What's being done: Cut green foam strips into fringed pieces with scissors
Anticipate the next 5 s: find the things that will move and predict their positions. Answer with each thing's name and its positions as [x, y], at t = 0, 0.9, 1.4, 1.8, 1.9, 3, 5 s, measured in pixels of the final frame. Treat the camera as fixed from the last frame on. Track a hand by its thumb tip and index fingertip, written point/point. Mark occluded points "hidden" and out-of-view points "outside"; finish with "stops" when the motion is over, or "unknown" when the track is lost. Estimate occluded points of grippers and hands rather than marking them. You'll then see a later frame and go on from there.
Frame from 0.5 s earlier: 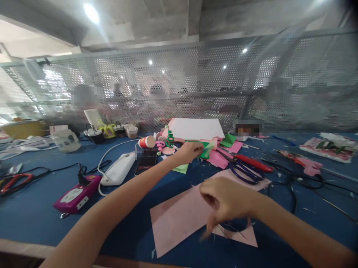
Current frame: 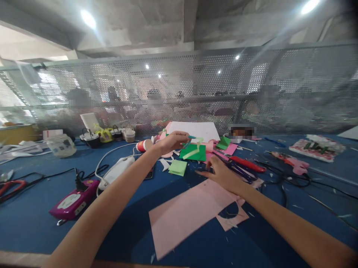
light green strip: [192, 151] [219, 166] [213, 171] [220, 171] [218, 174] [216, 153] [212, 156]
slim teal craft tool: hidden [211, 169] [207, 163] [204, 159] [215, 161] [200, 158] [204, 159]
left hand: [191, 139]/[187, 142] [211, 177]/[215, 161] [210, 183]/[217, 164] [204, 168]/[209, 156] [209, 175]/[216, 165] [202, 159]/[201, 164] [205, 161]/[204, 168]
right hand: [201, 171]/[207, 167] [214, 160]/[216, 160] [217, 154]/[215, 156] [218, 153]/[215, 155] unknown

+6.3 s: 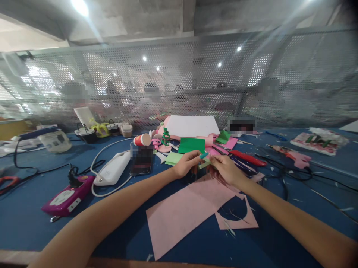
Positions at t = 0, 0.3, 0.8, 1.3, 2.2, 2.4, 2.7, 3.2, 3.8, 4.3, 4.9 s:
light green strip: [205, 162] [205, 160] [206, 161] [206, 163] [204, 171] [206, 173] [208, 170] [209, 167] [210, 163] [207, 166] [207, 167]
slim teal craft tool: [203, 156] [201, 152] [188, 145] [210, 169] [205, 159] [208, 165] [208, 167] [208, 166] [202, 155] [206, 159] [206, 160]
left hand: [205, 158]/[202, 162] [202, 154]/[198, 161] [193, 148]/[192, 146] [209, 169]/[206, 166] [205, 163]/[206, 162] [207, 167]/[207, 162] [206, 169]/[204, 162] [208, 168]/[207, 167] [201, 159]/[204, 160] [204, 161]/[205, 164] [205, 163]/[202, 165]
right hand: [207, 156]/[207, 168] [210, 153]/[207, 163] [209, 153]/[209, 164] [209, 155]/[211, 166] [210, 158]/[213, 166] [208, 157]/[213, 166] [210, 154]/[215, 164] [211, 151]/[216, 162] [213, 149]/[217, 158] [211, 153]/[216, 163] [213, 152]/[216, 162]

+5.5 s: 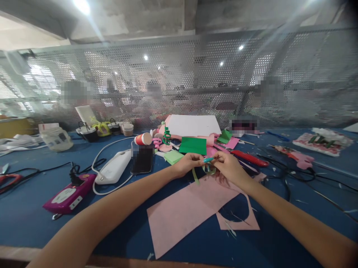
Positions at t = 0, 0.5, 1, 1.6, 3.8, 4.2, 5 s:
light green strip: [206, 168] [204, 165] [203, 167] [204, 166] [203, 161] [203, 160] [201, 156]
slim teal craft tool: [208, 160] [205, 156] [206, 158] [206, 157] [200, 156] [201, 153] [198, 150]
pink scrap with round hole: [238, 214] [238, 214] [238, 214] [238, 214] [230, 205] [228, 201] [232, 203]
left hand: [208, 163]/[205, 165] [206, 158]/[201, 162] [208, 158]/[201, 164] [207, 157]/[201, 163] [203, 154]/[198, 162] [203, 153]/[198, 161] [200, 150]/[196, 158]
right hand: [211, 160]/[212, 161] [209, 157]/[205, 158] [210, 159]/[206, 159] [209, 159]/[208, 158] [240, 242]/[230, 209] [229, 188]/[224, 188] [217, 149]/[219, 156]

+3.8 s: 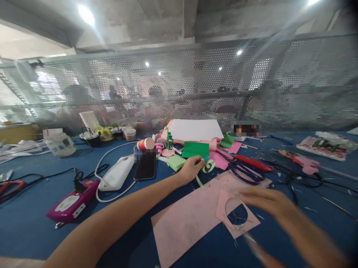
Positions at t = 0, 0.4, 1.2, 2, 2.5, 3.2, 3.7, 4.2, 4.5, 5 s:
light green strip: [207, 167] [206, 165] [205, 161] [206, 163] [207, 165] [206, 162] [203, 158] [203, 158] [201, 156] [207, 158]
slim teal craft tool: [204, 161] [205, 158] [201, 155] [204, 155] [204, 154] [203, 153] [198, 147] [197, 145] [193, 147] [202, 155]
left hand: [207, 159]/[202, 167] [206, 158]/[201, 167] [204, 155]/[200, 163] [205, 156]/[203, 162] [205, 156]/[202, 164] [205, 156]/[199, 161] [200, 149]/[196, 154] [200, 146]/[197, 151] [200, 149]/[193, 152] [206, 156]/[203, 167]
right hand: [249, 253]/[238, 217] [234, 195]/[229, 194] [221, 155]/[223, 162] [211, 165]/[212, 162] [211, 164]/[214, 161] [215, 162]/[216, 159] [216, 162]/[216, 159] [217, 163]/[217, 160] [218, 161]/[218, 158] [221, 159]/[221, 157]

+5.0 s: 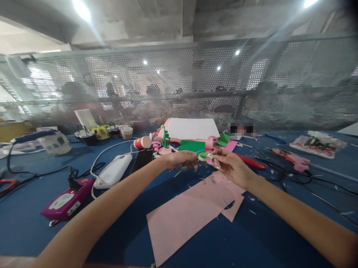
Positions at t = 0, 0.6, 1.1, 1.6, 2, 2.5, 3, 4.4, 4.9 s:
slim teal craft tool: [198, 153] [206, 160] [207, 166] [201, 149] [206, 158] [206, 161] [204, 161] [201, 151] [207, 157]
left hand: [201, 154]/[198, 165] [208, 164]/[203, 166] [209, 169]/[208, 172] [205, 153]/[204, 162] [205, 159]/[205, 156] [207, 163]/[202, 167] [203, 168]/[206, 156] [203, 151]/[196, 165] [207, 158]/[207, 159]

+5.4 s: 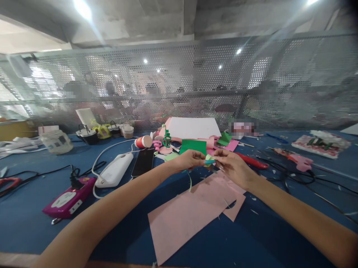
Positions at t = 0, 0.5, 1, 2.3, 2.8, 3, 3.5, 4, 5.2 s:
light green strip: [208, 158] [210, 155] [208, 159] [206, 156] [208, 155] [208, 157] [208, 157] [208, 155] [199, 169]
slim teal craft tool: [209, 162] [209, 160] [208, 151] [205, 161] [210, 156] [209, 159] [209, 160] [209, 159] [206, 173]
left hand: [212, 162]/[208, 163] [211, 161]/[208, 158] [209, 153]/[208, 163] [210, 165]/[207, 157] [210, 158]/[208, 156] [211, 161]/[209, 159] [211, 162]/[207, 156] [210, 162]/[207, 155] [205, 174]/[214, 166]

